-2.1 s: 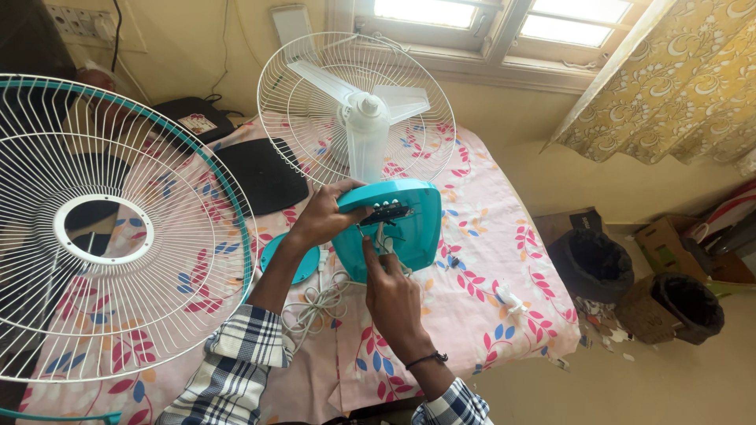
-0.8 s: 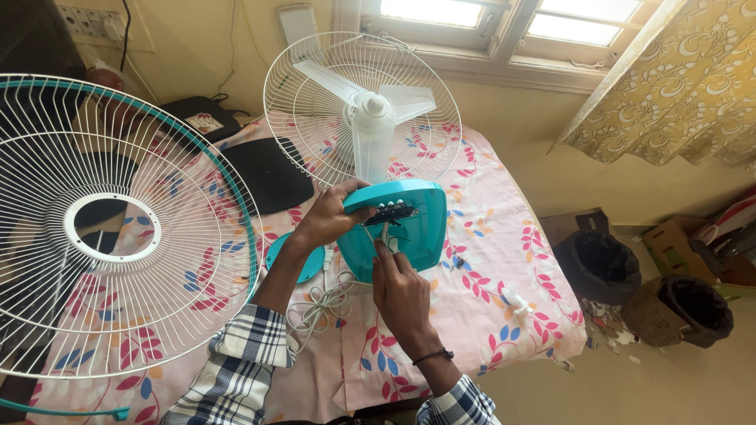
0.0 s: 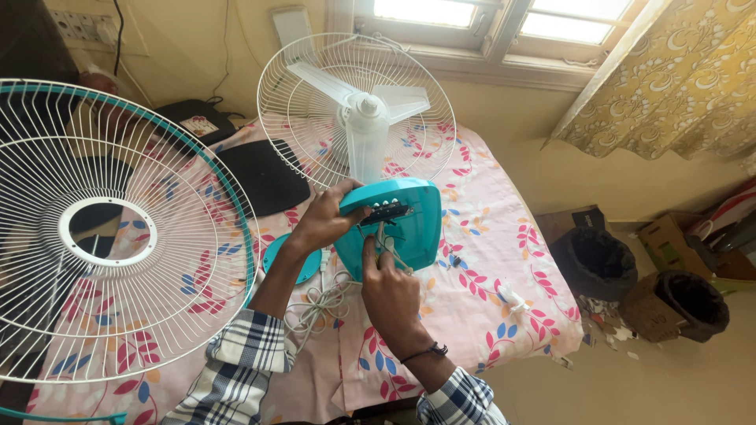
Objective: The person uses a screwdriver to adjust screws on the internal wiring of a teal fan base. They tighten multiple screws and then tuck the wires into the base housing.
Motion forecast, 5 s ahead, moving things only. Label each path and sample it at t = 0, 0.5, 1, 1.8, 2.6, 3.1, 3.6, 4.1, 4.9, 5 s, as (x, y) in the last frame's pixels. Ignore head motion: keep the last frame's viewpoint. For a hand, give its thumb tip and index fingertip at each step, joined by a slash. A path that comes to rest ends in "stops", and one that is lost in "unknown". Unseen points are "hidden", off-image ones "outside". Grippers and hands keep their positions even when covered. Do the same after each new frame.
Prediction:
left hand: (370, 212)/(367, 195) (363, 201)/(367, 190) (367, 202)/(366, 193) (353, 202)/(364, 188) stops
right hand: (377, 268)/(371, 235) (369, 249)/(353, 241) (379, 246)/(369, 253) (368, 248)/(364, 238) (372, 254)/(371, 252) (367, 256)/(365, 239) (371, 266)/(366, 239) (371, 249)/(362, 240) (373, 253)/(373, 246) (376, 251)/(377, 238)

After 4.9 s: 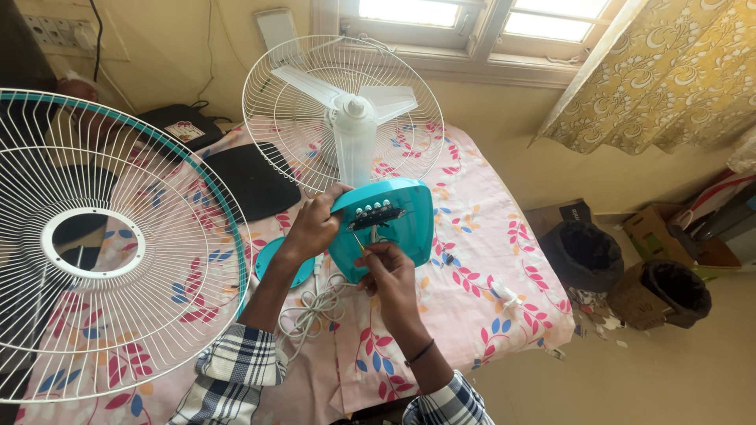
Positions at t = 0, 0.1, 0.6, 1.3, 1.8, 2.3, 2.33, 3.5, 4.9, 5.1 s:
right hand: (367, 256)/(366, 248) (370, 253)/(370, 241) (366, 271)/(361, 245) (368, 249)/(360, 245) (363, 260)/(362, 254) (364, 262)/(364, 249) (364, 265)/(363, 249) (367, 251)/(365, 255) (359, 247)/(345, 258) (359, 247)/(345, 258)

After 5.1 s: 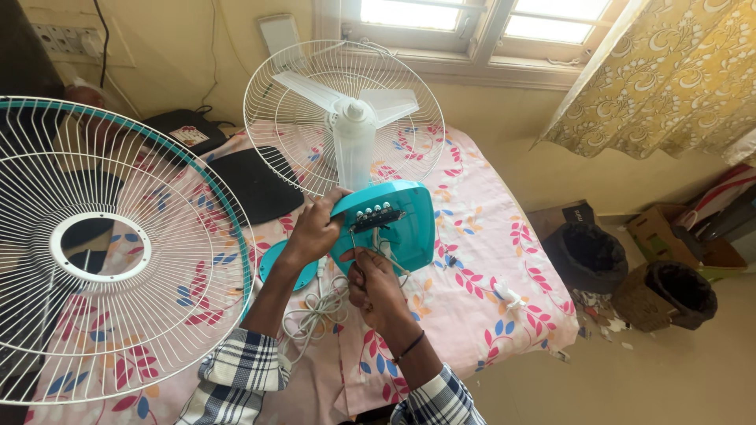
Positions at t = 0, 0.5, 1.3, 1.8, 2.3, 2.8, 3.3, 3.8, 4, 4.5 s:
yellow-handled screwdriver: (356, 251) (354, 268) (365, 255) (364, 253) (358, 246) (360, 253) (362, 262) (361, 244) stops
left hand: (343, 212)/(353, 194) (368, 223)/(356, 203) (365, 219)/(356, 203) (363, 217)/(355, 206) (356, 211)/(353, 203) (350, 208)/(350, 203) (358, 214)/(351, 203) (364, 220)/(352, 207) (365, 220)/(353, 206) (353, 206)/(350, 201)
right hand: (360, 249)/(346, 259) (358, 280)/(350, 264) (370, 269)/(367, 249) (368, 270)/(367, 249) (363, 272)/(361, 244) (368, 256)/(351, 247) (367, 261)/(366, 264) (374, 273)/(362, 239) (375, 274)/(362, 239) (362, 264)/(360, 236)

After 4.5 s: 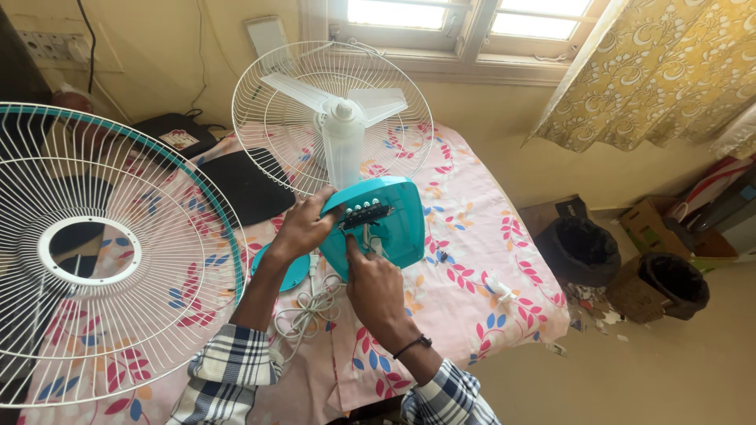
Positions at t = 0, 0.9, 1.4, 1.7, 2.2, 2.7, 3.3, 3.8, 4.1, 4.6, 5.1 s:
table fan with teal base: (372, 221) (371, 222) (356, 225) stops
yellow-handled screwdriver: (350, 241) (377, 262) (422, 260) (407, 252) (401, 251) (397, 246) (397, 247) (399, 245) (403, 256) (400, 252) (400, 250)
left hand: (343, 205)/(340, 200) (330, 203)/(339, 191) (333, 205)/(336, 172) (364, 234)/(362, 173) (371, 225)/(366, 183) stops
right hand: (353, 262)/(351, 234) (369, 270)/(371, 245) (418, 267)/(420, 253) (403, 260)/(406, 241) (398, 258)/(401, 242) (397, 260)/(400, 237) (396, 260)/(398, 236) (400, 260)/(402, 235) (400, 264)/(408, 256) (399, 261)/(404, 250) (399, 260)/(404, 247)

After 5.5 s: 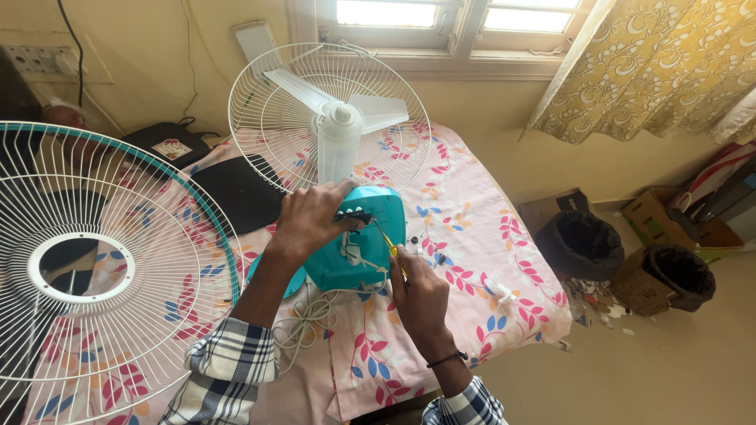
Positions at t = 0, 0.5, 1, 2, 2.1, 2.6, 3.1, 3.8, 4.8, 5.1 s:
right hand: (392, 261)/(398, 248) (388, 259)/(395, 247) (394, 251)/(395, 251) (400, 257)/(405, 253) (401, 256)/(407, 245) (386, 258)/(396, 253) (403, 246)/(403, 248) (406, 256)/(407, 252) (407, 262)/(412, 247) (405, 264)/(409, 246)

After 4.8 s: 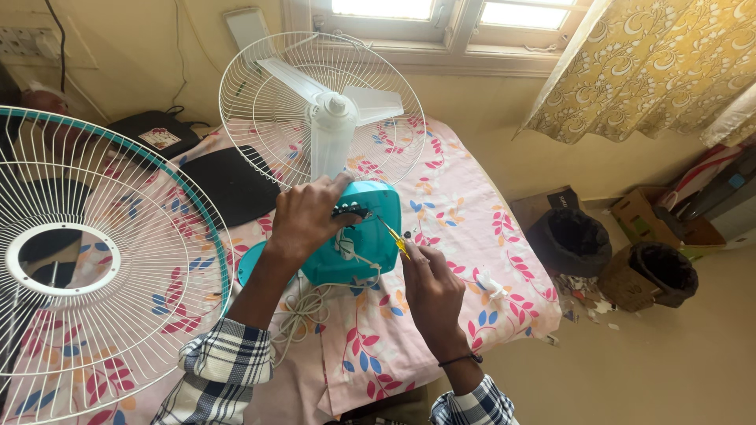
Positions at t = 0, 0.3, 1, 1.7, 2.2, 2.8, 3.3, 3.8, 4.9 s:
right hand: (404, 256)/(409, 242) (401, 258)/(406, 240) (401, 258)/(406, 240) (392, 253)/(398, 237) (399, 247)/(400, 233) (397, 257)/(402, 248) (395, 263)/(391, 241) (391, 249)/(396, 238) (386, 244)/(391, 239)

